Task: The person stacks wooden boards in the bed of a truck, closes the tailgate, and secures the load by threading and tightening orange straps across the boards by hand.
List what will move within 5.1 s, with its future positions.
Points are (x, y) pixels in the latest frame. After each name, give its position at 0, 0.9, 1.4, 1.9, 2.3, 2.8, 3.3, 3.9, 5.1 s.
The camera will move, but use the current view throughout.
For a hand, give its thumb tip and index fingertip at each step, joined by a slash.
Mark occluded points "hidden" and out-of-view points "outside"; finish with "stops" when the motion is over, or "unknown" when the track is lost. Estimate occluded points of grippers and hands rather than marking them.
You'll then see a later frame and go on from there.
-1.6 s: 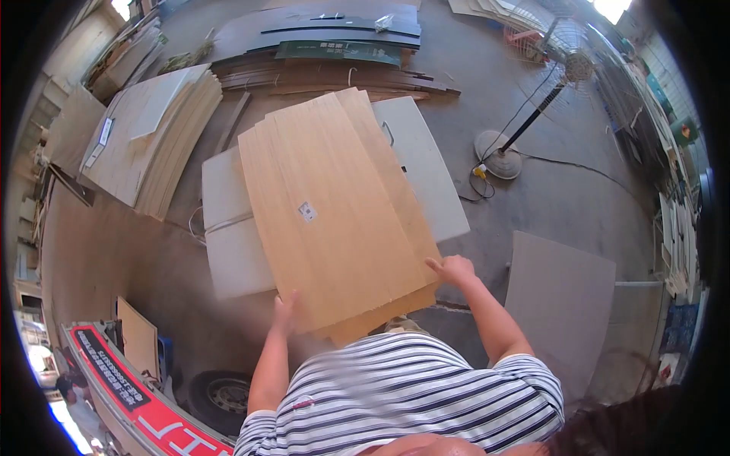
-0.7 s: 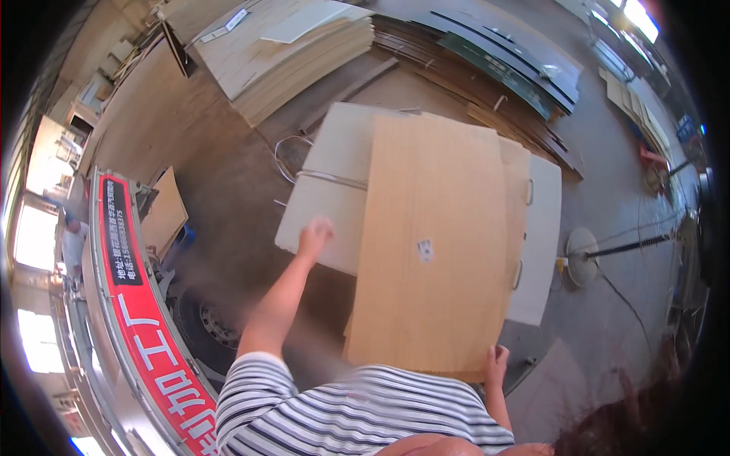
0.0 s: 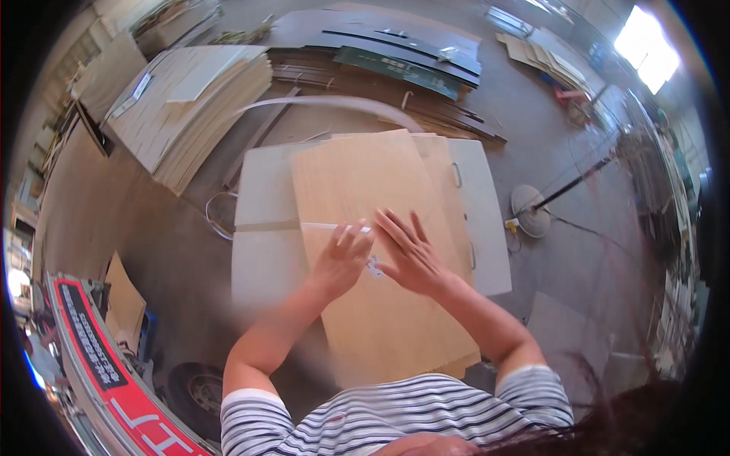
stack of light wooden boards: (382, 251) (382, 251) (382, 251) (382, 251) (381, 258) (398, 253) (403, 251) (404, 257) (390, 199)
white plastic strap: (336, 227) (428, 133) (381, 168) (371, 198) (389, 149) stops
left hand: (359, 250)/(366, 224) (390, 180)/(376, 119) (357, 260)/(345, 215) (335, 282)/(320, 238) (314, 299)/(303, 275) (339, 357)/(329, 348) (341, 356)/(341, 360) (341, 357)/(345, 358) (274, 262)/(260, 266)
right hand: (394, 254)/(390, 230) (489, 207)/(483, 208) (461, 207)/(461, 208) (472, 221)/(478, 214) (449, 327)/(467, 318) (465, 333)/(471, 333) (464, 336)/(466, 336) (468, 340)/(465, 342) (480, 268)/(485, 273)

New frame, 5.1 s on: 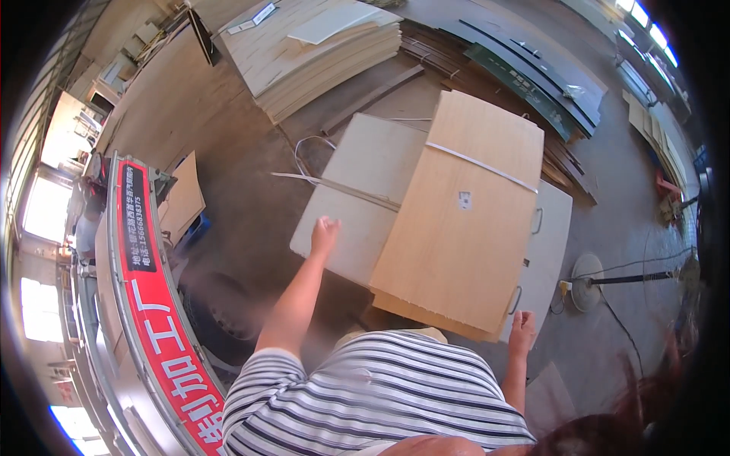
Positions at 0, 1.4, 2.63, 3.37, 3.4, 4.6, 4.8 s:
white plastic strap: (342, 189) (486, 194) (473, 225) (464, 226) stops
left hand: (342, 224)/(327, 222) (320, 63)/(327, 5) (430, 184)/(456, 155) (363, 301)/(357, 297) (364, 304)/(359, 300) (356, 321)/(358, 323) (384, 307)/(382, 315)
right hand: (516, 314)/(518, 319) (583, 275)/(579, 273) (537, 279)/(546, 274) (495, 329)/(497, 337) (493, 327)/(495, 337) (468, 280)/(470, 282) (465, 276)/(468, 276)

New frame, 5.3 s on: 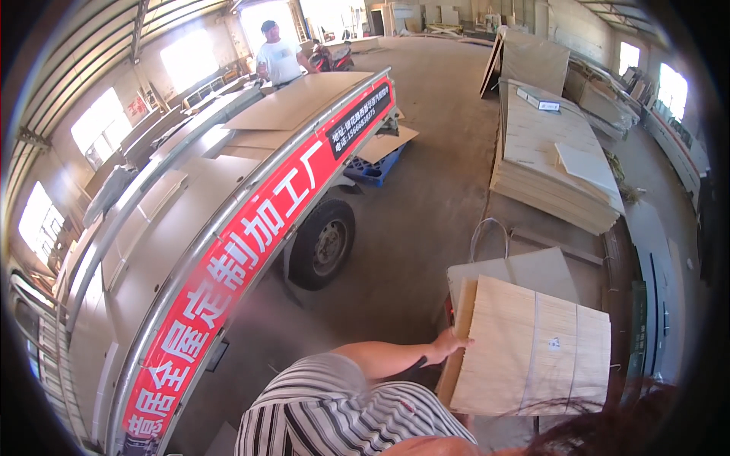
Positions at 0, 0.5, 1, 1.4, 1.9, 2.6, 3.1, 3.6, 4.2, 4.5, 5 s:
stack of light wooden boards: (534, 347) (473, 298) (378, 198) (334, 150) (307, 115) (320, 92) stops
left hand: (473, 341)/(473, 335) (404, 257)/(400, 256) (300, 164)/(301, 170) (252, 154)/(257, 155) (245, 137)/(251, 141) (224, 142)/(222, 148) (346, 91)/(344, 92) (409, 126)/(408, 128) (424, 109)/(423, 112) (430, 102)/(429, 104) (420, 95)/(420, 97)
right hand: (501, 409)/(502, 412) (499, 376)/(520, 371) (446, 272)/(458, 259) (423, 153)/(418, 147) (362, 86)/(357, 87) (336, 84)/(334, 90) (431, 112)/(429, 112) (445, 114)/(444, 114) (477, 122)/(477, 124) (472, 105)/(472, 106) (427, 76)/(428, 78)

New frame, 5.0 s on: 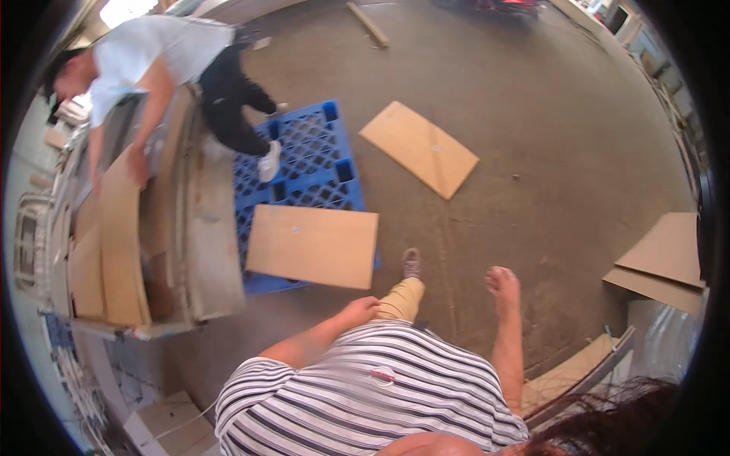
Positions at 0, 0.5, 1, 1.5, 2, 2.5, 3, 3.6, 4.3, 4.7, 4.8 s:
single wooden board with label: (420, 148) (420, 148) (420, 148) (429, 159) (416, 165) (407, 147) (330, 244) (345, 228) (281, 177) (208, 216) (187, 228)
single wooden board with label: (311, 245) (311, 245) (311, 245) (311, 245) (311, 245) (311, 245) (326, 239) (348, 229) (284, 178) (211, 218) (190, 230)
left hand: (379, 308)/(380, 304) (400, 233)/(400, 238) (443, 210)/(440, 215) (442, 197)/(439, 199) (412, 220)/(416, 223) (409, 203)/(412, 205) (370, 286)/(372, 295) (385, 285)/(389, 290) (326, 285)/(329, 295) (253, 333)/(269, 330) (227, 339)/(244, 342)
right hand: (500, 273)/(496, 273) (519, 243)/(522, 248) (485, 175)/(487, 172) (475, 163)/(481, 162) (473, 163)/(471, 172) (478, 146)/(477, 152) (388, 207)/(391, 202) (415, 185)/(422, 186) (409, 162)/(414, 172) (319, 167)/(330, 174) (281, 168)/(294, 176)

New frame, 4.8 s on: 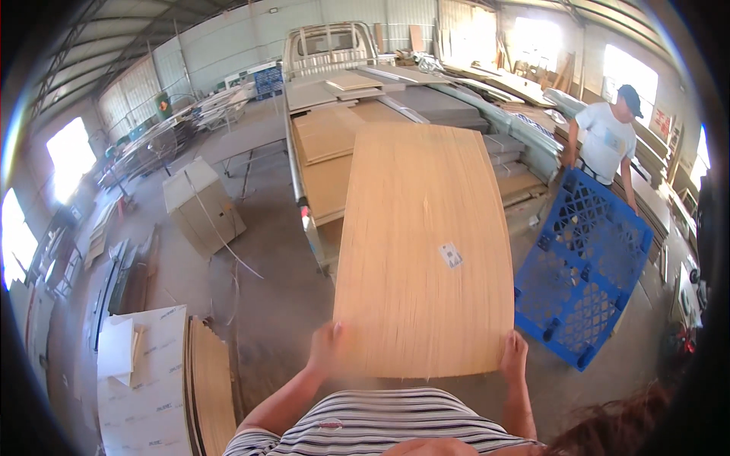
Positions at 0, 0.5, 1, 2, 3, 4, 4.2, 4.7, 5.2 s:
single wooden board with label: (424, 242) (350, 139) stops
metal truck tailgate: (487, 285) (487, 285) (487, 285) (449, 276) (439, 198) (419, 195) (420, 193) (455, 185) (452, 189)
left hand: (344, 322)/(343, 337) (296, 202)/(285, 191) (296, 198)/(291, 183) (289, 199)/(286, 191) (355, 233)/(343, 234) (332, 237)/(300, 225) (323, 237)/(298, 221) (332, 230)/(335, 185) (339, 211)/(327, 194)
right hand: (511, 330)/(506, 343) (416, 191)/(410, 206) (412, 296)/(402, 307) (449, 312)/(440, 309) (416, 177)/(413, 189) (323, 234)/(335, 189) (338, 234)/(334, 187) (349, 244)/(339, 193) (366, 208)/(356, 180)

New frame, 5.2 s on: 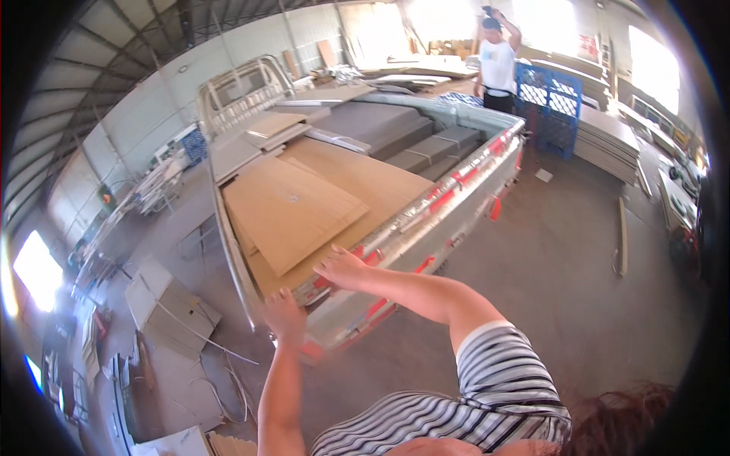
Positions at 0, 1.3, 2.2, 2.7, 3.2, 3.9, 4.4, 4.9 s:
metal truck tailgate: (428, 234) (438, 201) stops
strapped bundle of narrow wooden boards: (275, 124) (275, 124) (275, 124) (275, 124) (275, 124) (269, 123) (263, 125) (249, 156)
left hand: (306, 306)/(285, 293) (292, 447)/(285, 433) (232, 386)/(235, 381) (204, 308)/(206, 307) (208, 211)/(208, 206) (225, 172)/(227, 169) (224, 169)/(226, 167) (217, 159)/(219, 157)
right hand: (335, 292)/(312, 266) (296, 141)/(314, 119) (123, 192)/(123, 211) (144, 171)/(142, 173) (256, 132)/(258, 135) (293, 138)/(293, 139) (278, 137)/(276, 139) (278, 189)/(276, 195)

